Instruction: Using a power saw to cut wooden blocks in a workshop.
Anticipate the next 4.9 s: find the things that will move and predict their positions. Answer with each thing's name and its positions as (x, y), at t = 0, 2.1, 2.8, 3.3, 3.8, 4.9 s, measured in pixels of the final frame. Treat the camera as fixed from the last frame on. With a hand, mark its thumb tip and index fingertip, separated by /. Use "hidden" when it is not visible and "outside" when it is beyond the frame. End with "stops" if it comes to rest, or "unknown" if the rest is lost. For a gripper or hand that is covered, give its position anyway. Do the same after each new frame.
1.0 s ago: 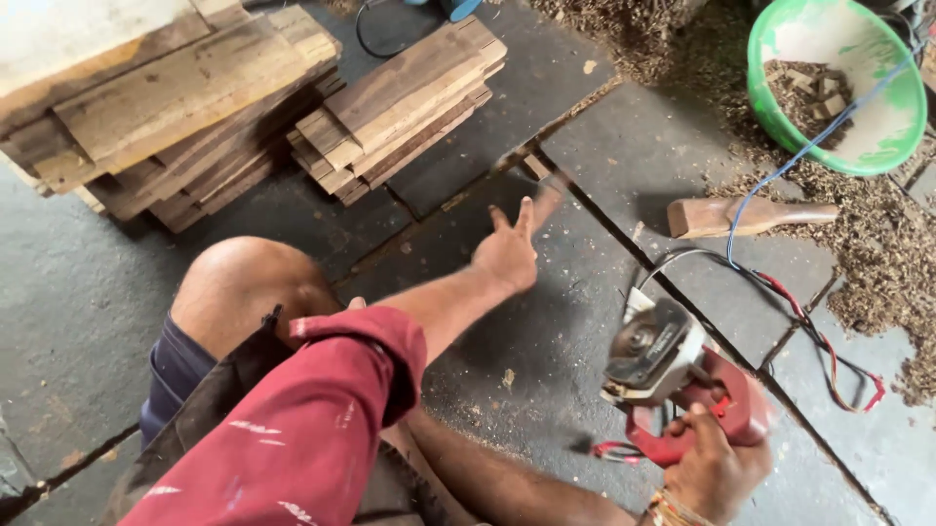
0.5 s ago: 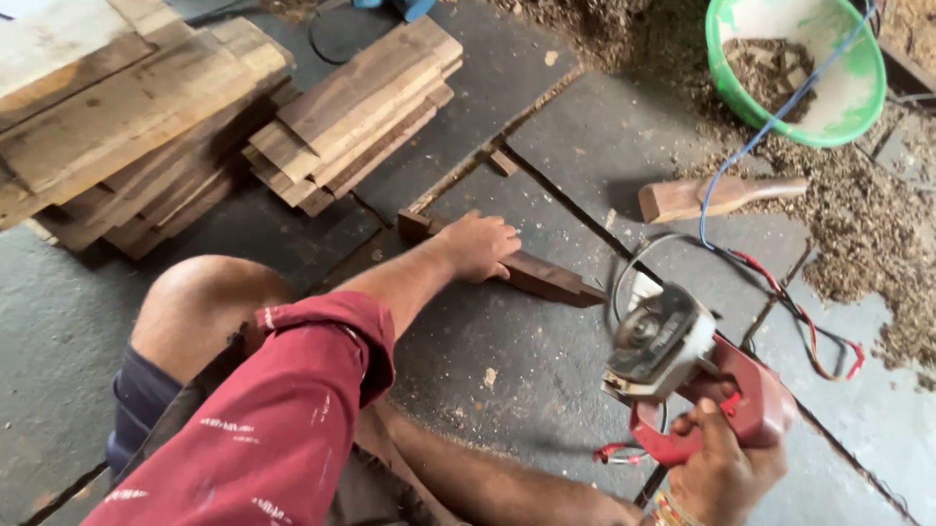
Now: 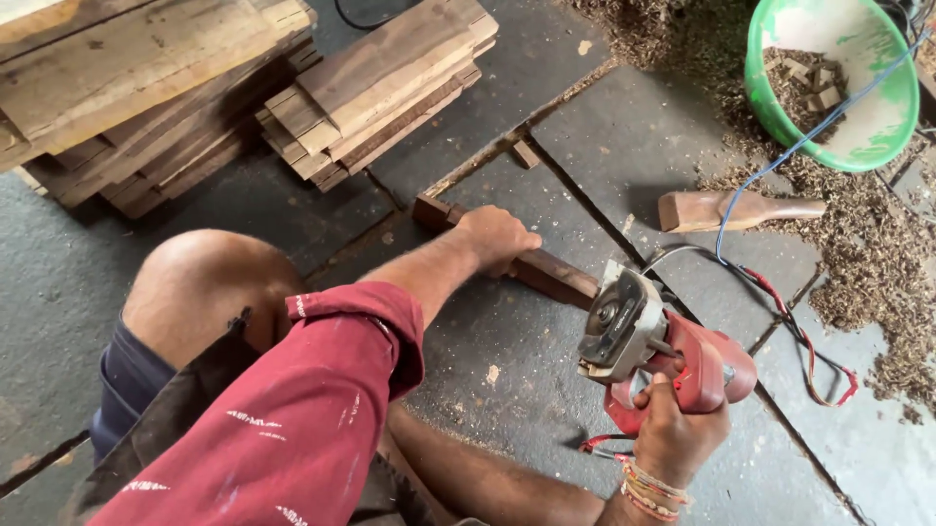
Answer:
red power saw: (665, 355) hidden hidden (694, 373) (651, 330) (688, 375)
reddish-brown wooden plank: (515, 259) (412, 46) stops
pale yellowish wooden plank: (143, 70) (193, 53) (402, 157) (509, 249) (494, 239) (510, 242)
left hand: (508, 266)/(527, 247) (230, 119)/(189, 15) (378, 194)/(376, 153) (499, 263)/(519, 248) (495, 253)/(517, 243) (530, 252)/(517, 193)

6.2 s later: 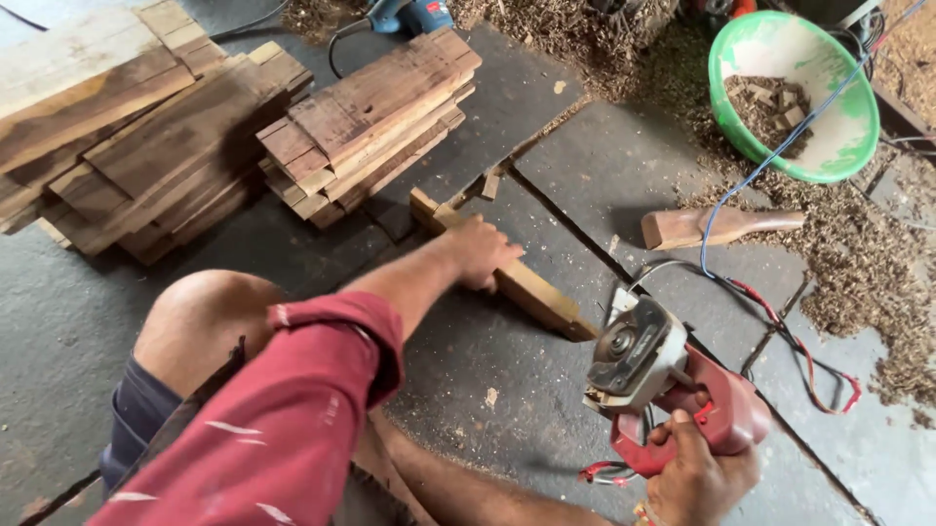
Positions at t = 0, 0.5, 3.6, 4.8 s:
red power saw: (673, 384) (635, 357) hidden hidden
pale yellowish wooden plank: (503, 267) (487, 265) (402, 155) (402, 155)
brown wooden plank with a pale edge: (178, 140) (178, 140) (93, 116) (496, 271)
left hand: (490, 290)/(516, 252) (493, 281)/(502, 263) (192, 211)/(148, 121) (444, 249)/(475, 233)
right hand: (682, 412)/(700, 397) (637, 378)/(652, 364) (355, 336)/(308, 342) unknown

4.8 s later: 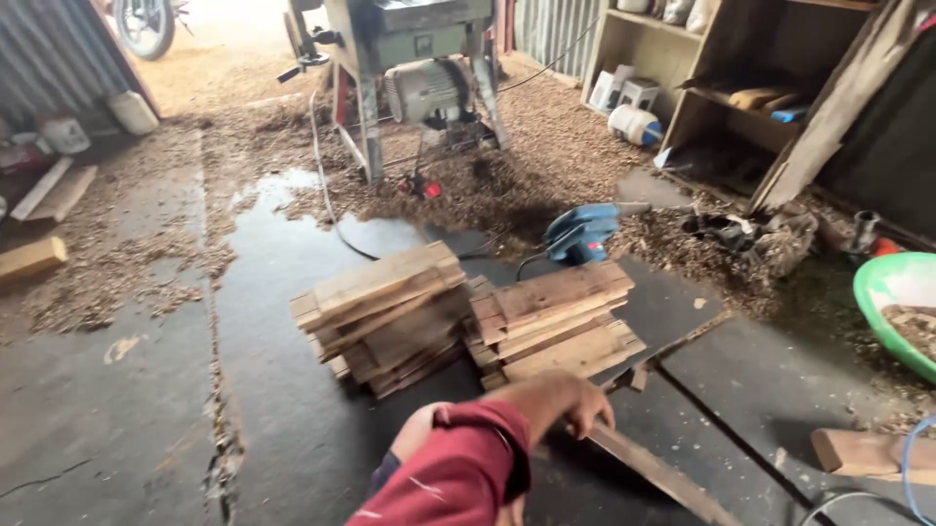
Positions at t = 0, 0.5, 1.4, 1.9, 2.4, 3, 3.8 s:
red power saw: hidden outside outside (767, 525) outside outside outside
brown wooden plank with a pale edge: (643, 465) (623, 437) (609, 448) (607, 446) (607, 445) (653, 460) (637, 466)
left hand: (587, 439)/(617, 427) (622, 456)/(644, 444) (618, 451)/(620, 448) (617, 451)/(621, 450) (610, 456)/(623, 446) (669, 494)/(668, 434) (646, 489)/(653, 460)

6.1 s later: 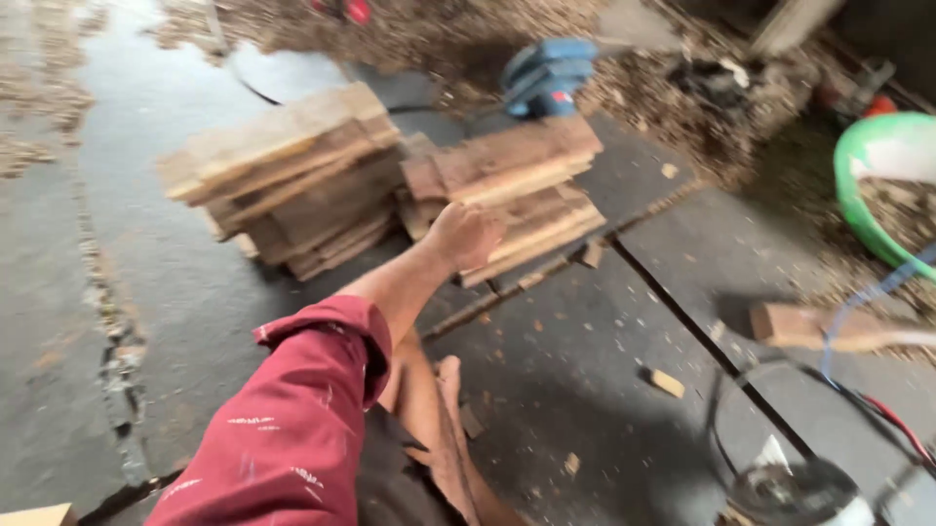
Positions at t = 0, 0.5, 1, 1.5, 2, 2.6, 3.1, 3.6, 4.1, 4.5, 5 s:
red power saw: hidden hidden hidden hidden outside outside (758, 449) (742, 425) (741, 418) (743, 404) (788, 490)
dark brown wooden plank: (333, 209) (364, 199) (361, 207) (281, 269) (403, 240) (597, 343) (587, 335) (581, 332) (578, 330) (577, 333) (585, 311)
left hand: (485, 235)/(481, 233) (337, 270)/(348, 199) (308, 256)/(335, 217) (267, 315)/(228, 277) (384, 265)/(370, 232) (586, 364)/(603, 324) (582, 347)/(594, 333) (581, 336)/(594, 333) (578, 337)/(593, 333) (578, 338)/(593, 334) (584, 331)/(575, 295)

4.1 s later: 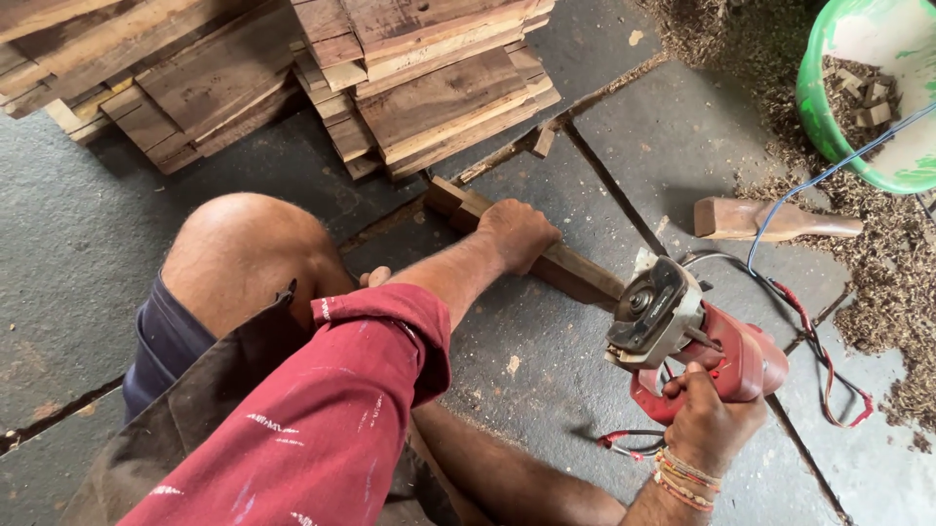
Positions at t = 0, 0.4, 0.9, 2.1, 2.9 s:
red power saw: (690, 339) (696, 327) (722, 403) (762, 419) (708, 352)
dark brown wooden plank: (529, 245) (527, 248) (535, 222) (561, 255) (545, 246)
left hand: (528, 253)/(544, 247) (528, 254)/(543, 248) (534, 244)/(525, 203) (549, 262)/(570, 246) (549, 253)/(563, 245)
right hand: (696, 363)/(711, 349) (697, 351)/(716, 330) (721, 428)/(740, 413) (766, 456)/(784, 442) (709, 375)/(723, 364)

